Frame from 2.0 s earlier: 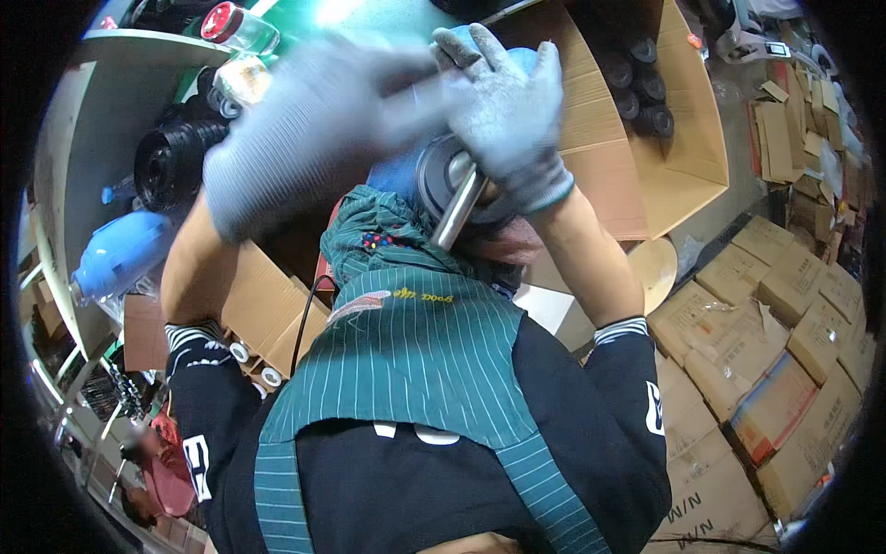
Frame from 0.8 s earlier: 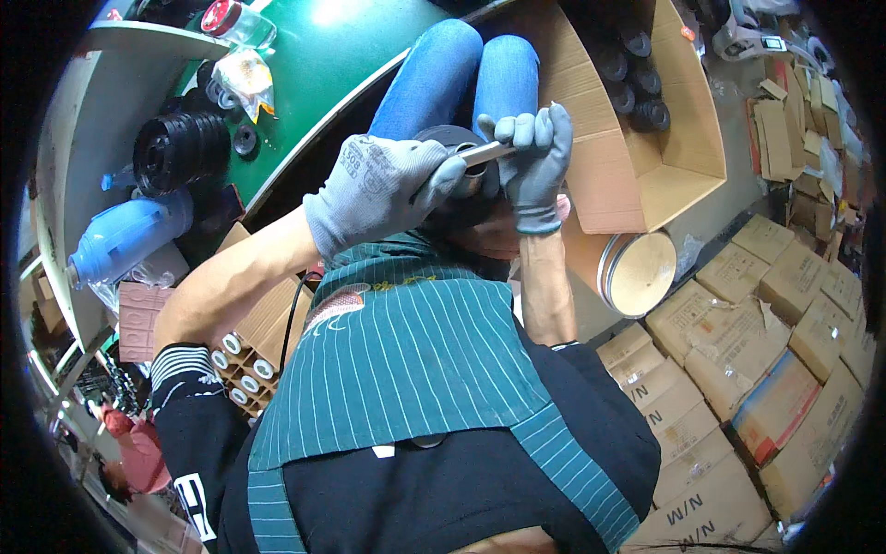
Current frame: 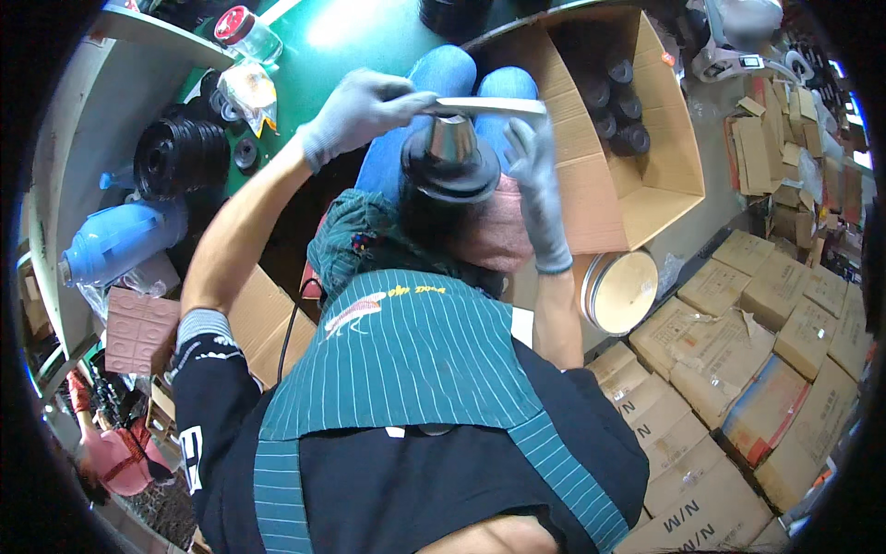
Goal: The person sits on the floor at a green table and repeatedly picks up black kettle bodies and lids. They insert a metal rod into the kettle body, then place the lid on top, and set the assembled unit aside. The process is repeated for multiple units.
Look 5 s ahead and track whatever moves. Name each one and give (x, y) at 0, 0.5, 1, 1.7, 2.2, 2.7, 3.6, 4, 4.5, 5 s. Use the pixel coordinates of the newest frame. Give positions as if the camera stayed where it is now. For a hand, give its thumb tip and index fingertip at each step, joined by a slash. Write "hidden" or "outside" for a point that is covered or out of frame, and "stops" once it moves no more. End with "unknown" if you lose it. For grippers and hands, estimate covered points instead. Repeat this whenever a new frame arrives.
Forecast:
metal T-handle socket wrench: (451, 116) (317, 63) stops
glossy black kettle body: (446, 197) (458, 179) (341, 3) outside stops
glossy black kettle body: hidden hidden outside outside outside (355, 72) (331, 122) (349, 134) (354, 99) (340, 117)
round black plastic lid: hidden outside outside outside outside outside outside (408, 77) (448, 78) (433, 102)
left hand: (429, 100)/(414, 112) (314, 80)/(303, 95) (323, 47)/(290, 13) outside (264, 12)/outside (313, 142)/(294, 93) (311, 151)/(318, 131) (319, 140)/(336, 129) (300, 118)/(306, 97) (291, 118)/(291, 93)
right hand: (510, 156)/(529, 118) (454, 239)/(486, 155) (469, 27)/(418, 35) (470, 72)/(420, 87) (354, 19)/outside (415, 97)/(436, 45) (399, 48)/outside (403, 166)/(400, 52) (444, 116)/(444, 53) (446, 126)/(468, 38)

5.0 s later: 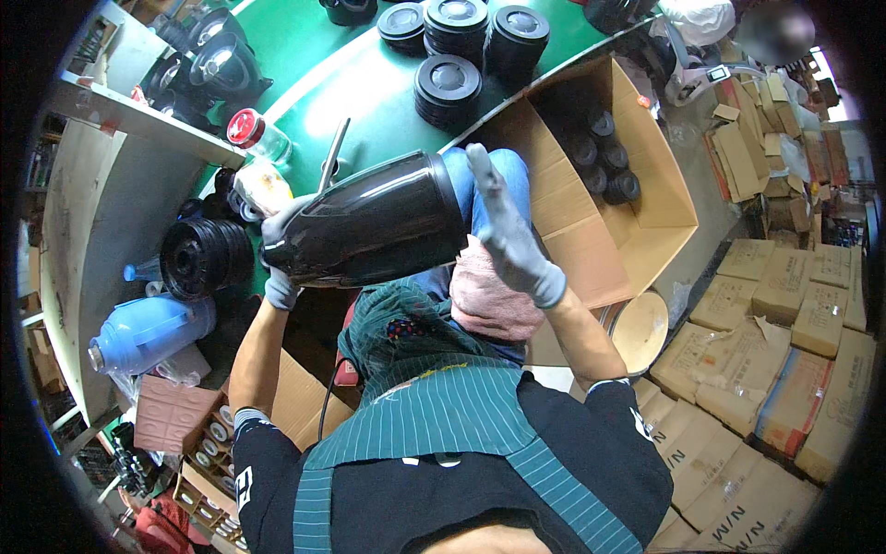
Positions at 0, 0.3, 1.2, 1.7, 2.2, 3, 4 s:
metal T-handle socket wrench: (332, 158) (332, 158) (332, 158) (332, 159) (509, 213) (489, 238) (487, 241)
glossy black kettle body: (367, 224) (404, 248) (439, 245) (467, 274) (463, 294) stops
round black plastic lid: (447, 202) (476, 228) (528, 225) (480, 234) (495, 249) (483, 262) (461, 263)
left hand: (318, 223)/(315, 198) (343, 242)/(352, 209) (384, 237)/(382, 212) (336, 169)/(318, 144) (489, 233)/(507, 189) (475, 189)/(474, 152) (581, 201)/(588, 221)
right hand: (471, 240)/(477, 149) (467, 183)/(434, 196) (530, 232)/(527, 173) (474, 268)/(480, 196) (559, 174)/(530, 154) (566, 218)/(541, 232) (441, 342)/(448, 325)

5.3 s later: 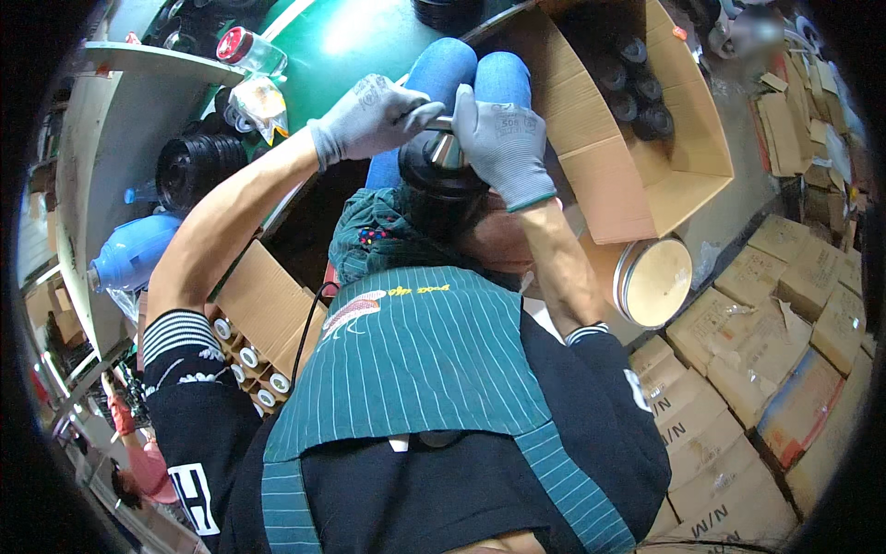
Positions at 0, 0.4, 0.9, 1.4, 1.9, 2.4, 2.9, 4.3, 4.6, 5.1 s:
metal T-handle socket wrench: (446, 134) (363, 57) (325, 79) stops
glossy black kettle body: (440, 197) (440, 197) (477, 75) outside outside outside stops
glossy black kettle body: hidden hidden outside outside outside outside hidden (427, 82) (461, 75) (443, 71)
round black plastic lid: (443, 161) (443, 161) (541, 25) hidden hidden hidden hidden hidden hidden hidden
left hand: (432, 113)/(419, 119) (357, 84)/(343, 105) (350, 120)/(311, 77) outside outside outside outside outside outside outside
right hand: (461, 110)/(466, 100) (459, 185)/(512, 114) (545, 70)/(542, 54) (464, 56)/(423, 67) (481, 72)/(434, 79) (474, 69)/(424, 77) (408, 38)/outside (451, 126)/(486, 93) (473, 107)/(513, 83) (458, 96)/(495, 64)

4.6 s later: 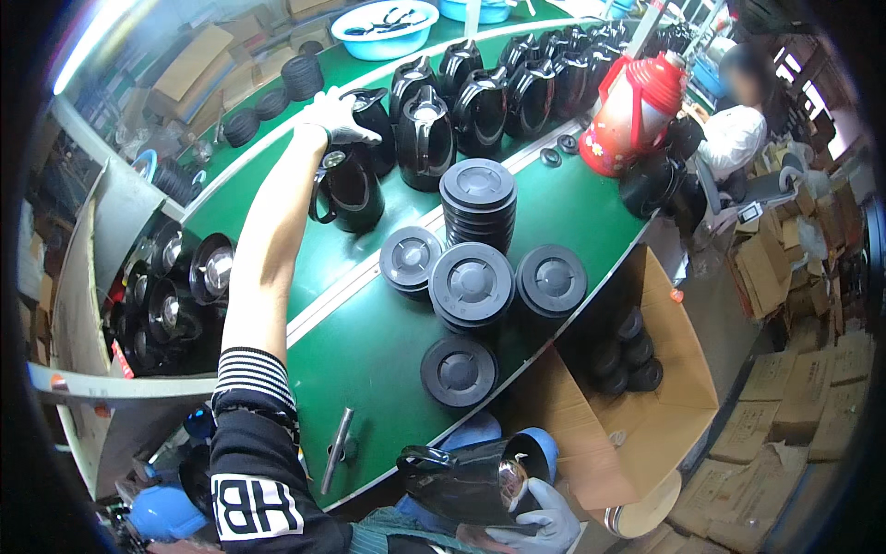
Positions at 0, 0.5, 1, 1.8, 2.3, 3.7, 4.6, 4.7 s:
glossy black kettle body: (473, 481) (458, 479) (464, 478) (428, 539) (354, 461) (413, 508) outside outside
round black plastic lid: (458, 371) (458, 371) (458, 371) (458, 371) (454, 371) (494, 547) (507, 549) (511, 544)
left hand: (374, 143)/(352, 95) (372, 125)/(360, 112) (360, 285)/(372, 241) (385, 547)/(394, 537) (328, 480)/(327, 453) (371, 503)/(382, 484) (383, 523)/(382, 501) (385, 538)/(383, 518)
right hand: (487, 531)/(521, 519) (475, 524)/(508, 509) (488, 519)/(521, 506) (472, 524)/(486, 513) (432, 397)/(484, 342) outside/(503, 509) outside/(504, 516) outside/(504, 509)

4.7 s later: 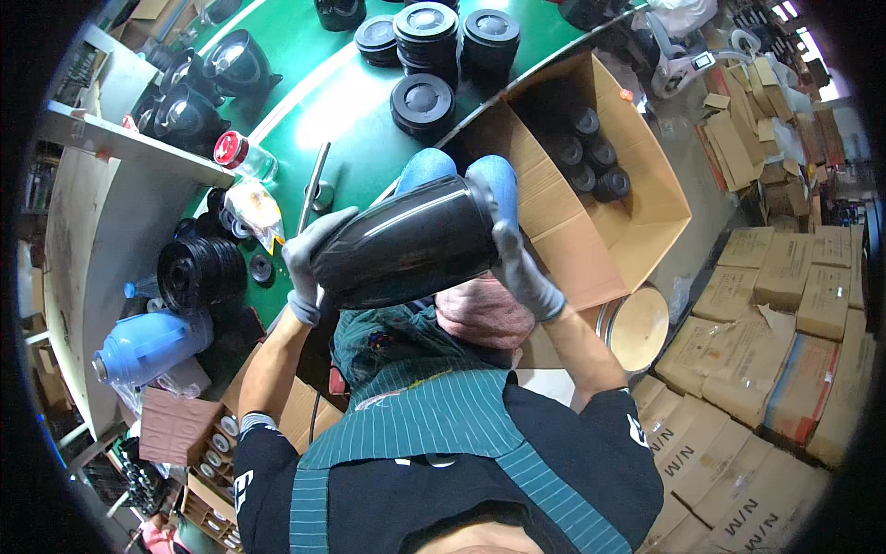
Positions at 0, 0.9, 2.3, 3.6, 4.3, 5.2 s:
metal T-handle socket wrench: (316, 191) (316, 191) (316, 191) (443, 236) (453, 249) (456, 274)
glossy black kettle body: (404, 247) (386, 253) (454, 251) (437, 298) stops
round black plastic lid: (486, 219) (463, 245) (527, 219) (436, 265) (445, 277) (441, 292)
left hand: (354, 244)/(352, 211) (345, 245)/(347, 216) (401, 262)/(403, 222) (540, 314)/(534, 228) (474, 164)/(487, 203) (534, 209)/(518, 238)
right hand: (501, 218)/(471, 178) (454, 280)/(462, 216) (534, 206)/(504, 179) (439, 174)/(404, 171) (497, 340)/(502, 330) (413, 380)/(427, 367)

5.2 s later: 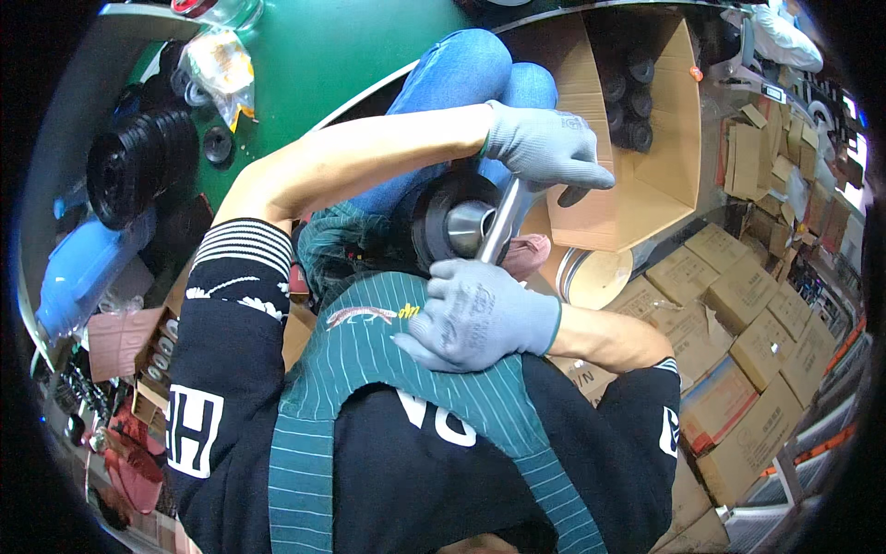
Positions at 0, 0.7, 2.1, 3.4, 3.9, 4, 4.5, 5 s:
metal T-handle socket wrench: (494, 226) (480, 202) (491, 192) (396, 32) (327, 26) (333, 29) (355, 2) (355, 2)
glossy black kettle body: (436, 233) (436, 233) (436, 233) (436, 233) (441, 287) (446, 282) (416, 73) hidden
round black plastic lid: (457, 226) (469, 189) (454, 191) (477, 199) (443, 289) (448, 283) (526, 54) hidden
left hand: (607, 182)/(564, 192) (482, 148)/(478, 109) (464, 151)/(450, 146) (369, 51)/(371, 56) (324, 46)/(300, 54) (324, 49)/(301, 41) (371, 153)/(320, 71) unknown
right hand: (412, 339)/(428, 322) (610, 116)/(532, 51) (573, 155)/(553, 185) (516, 242)/(550, 180) (423, 325)/(479, 286) (428, 322)/(484, 276) (543, 99)/(532, 63) outside

